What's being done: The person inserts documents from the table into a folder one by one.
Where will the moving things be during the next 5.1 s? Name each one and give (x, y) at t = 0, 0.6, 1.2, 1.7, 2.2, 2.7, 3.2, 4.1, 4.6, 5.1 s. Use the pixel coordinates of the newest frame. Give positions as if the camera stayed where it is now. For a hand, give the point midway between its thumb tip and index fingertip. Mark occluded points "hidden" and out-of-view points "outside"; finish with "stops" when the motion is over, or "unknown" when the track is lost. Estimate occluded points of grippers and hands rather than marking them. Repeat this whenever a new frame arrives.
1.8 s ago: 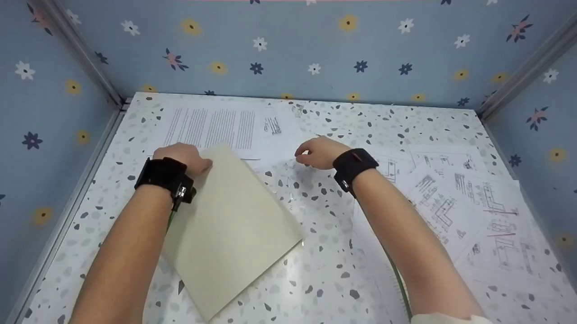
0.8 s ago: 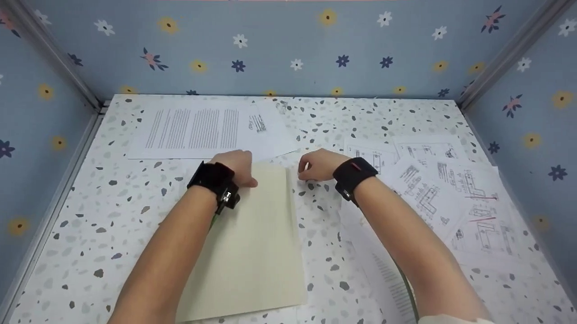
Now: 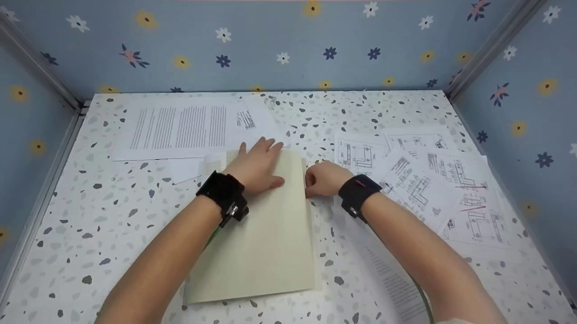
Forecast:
beige folder with metal clip: (256, 221) (256, 219) (248, 219) (233, 227) (181, 224) (183, 228) (185, 228) stops
left hand: (277, 159) (310, 211) (285, 193) (197, 170) (74, 183) (74, 219) (171, 214) (200, 222) (200, 222) unknown
right hand: (301, 189) (306, 185) (289, 182) (279, 184) (275, 186) (275, 186) (276, 185) (259, 188) (211, 207) (203, 213)

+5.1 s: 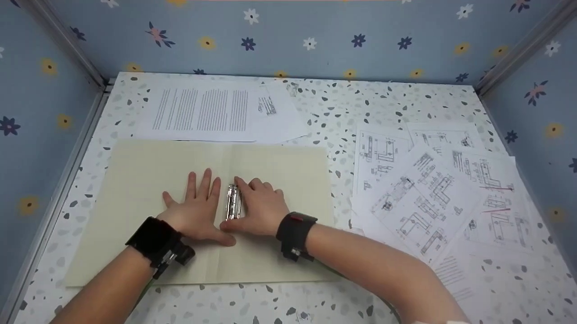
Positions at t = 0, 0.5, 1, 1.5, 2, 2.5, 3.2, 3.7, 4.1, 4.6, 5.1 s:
right hand: (223, 196) (224, 196) (223, 195) (224, 181) (233, 178) (240, 182) (242, 183) (254, 177) (311, 157) (430, 158) (448, 178)

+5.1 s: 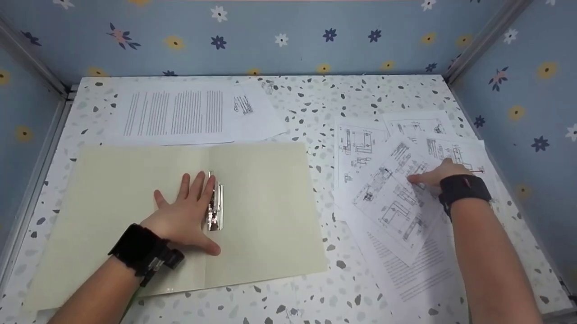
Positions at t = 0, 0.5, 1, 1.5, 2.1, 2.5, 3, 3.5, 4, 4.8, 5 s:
technical drawing sheet: (404, 193) (404, 193) (405, 190) (410, 191) (410, 191) (404, 184) (398, 180) (391, 168) (361, 153) (273, 205) (271, 207)
right hand: (423, 165) (424, 160) (426, 157) (428, 153) (433, 160) (425, 152) (420, 154) (414, 136) (387, 126) (299, 170) (298, 172)

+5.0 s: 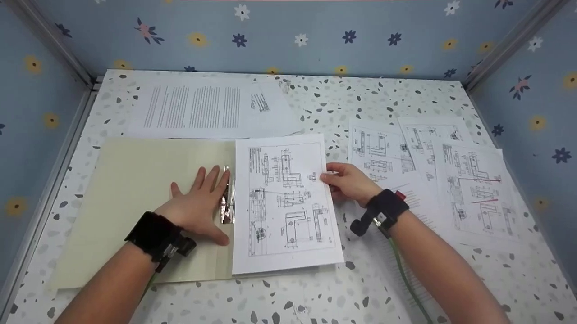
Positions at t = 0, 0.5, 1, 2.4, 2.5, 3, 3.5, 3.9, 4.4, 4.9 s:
technical drawing sheet with red marks: (476, 191) (476, 191) (476, 191) (476, 191) (476, 191) (476, 191) (476, 191) (476, 191) (499, 178) (501, 174)
right hand: (311, 170) (306, 173) (304, 174) (312, 174) (313, 173) (324, 169) (435, 153) (498, 183) (500, 192) (497, 195)

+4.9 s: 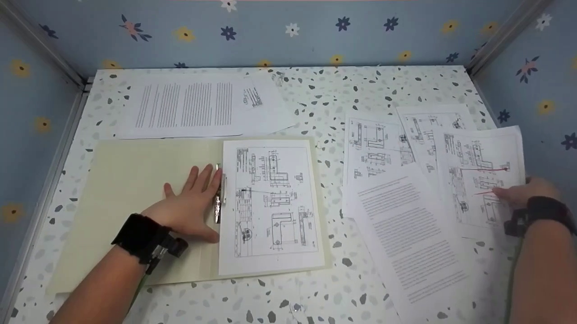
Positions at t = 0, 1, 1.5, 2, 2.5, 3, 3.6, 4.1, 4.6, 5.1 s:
technical drawing sheet with red marks: (482, 179) (484, 179) (497, 152) (511, 123) (465, 97) (361, 127) (294, 183) (275, 200) (270, 202) (269, 202)

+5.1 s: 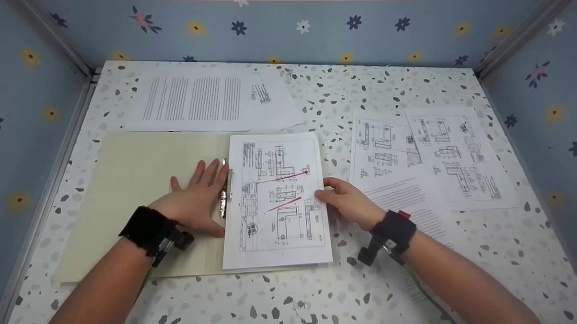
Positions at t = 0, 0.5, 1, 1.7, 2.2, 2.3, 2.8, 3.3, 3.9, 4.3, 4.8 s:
printed text page: (417, 237) (417, 237) (417, 237) (417, 237) (417, 237) (417, 237) (417, 237) (415, 239) (414, 238) (412, 237) (416, 225)
right hand: (307, 186) (315, 187) (316, 189) (319, 188) (343, 175) (359, 170) (424, 182) (433, 207) (436, 211) (437, 211) (437, 197)

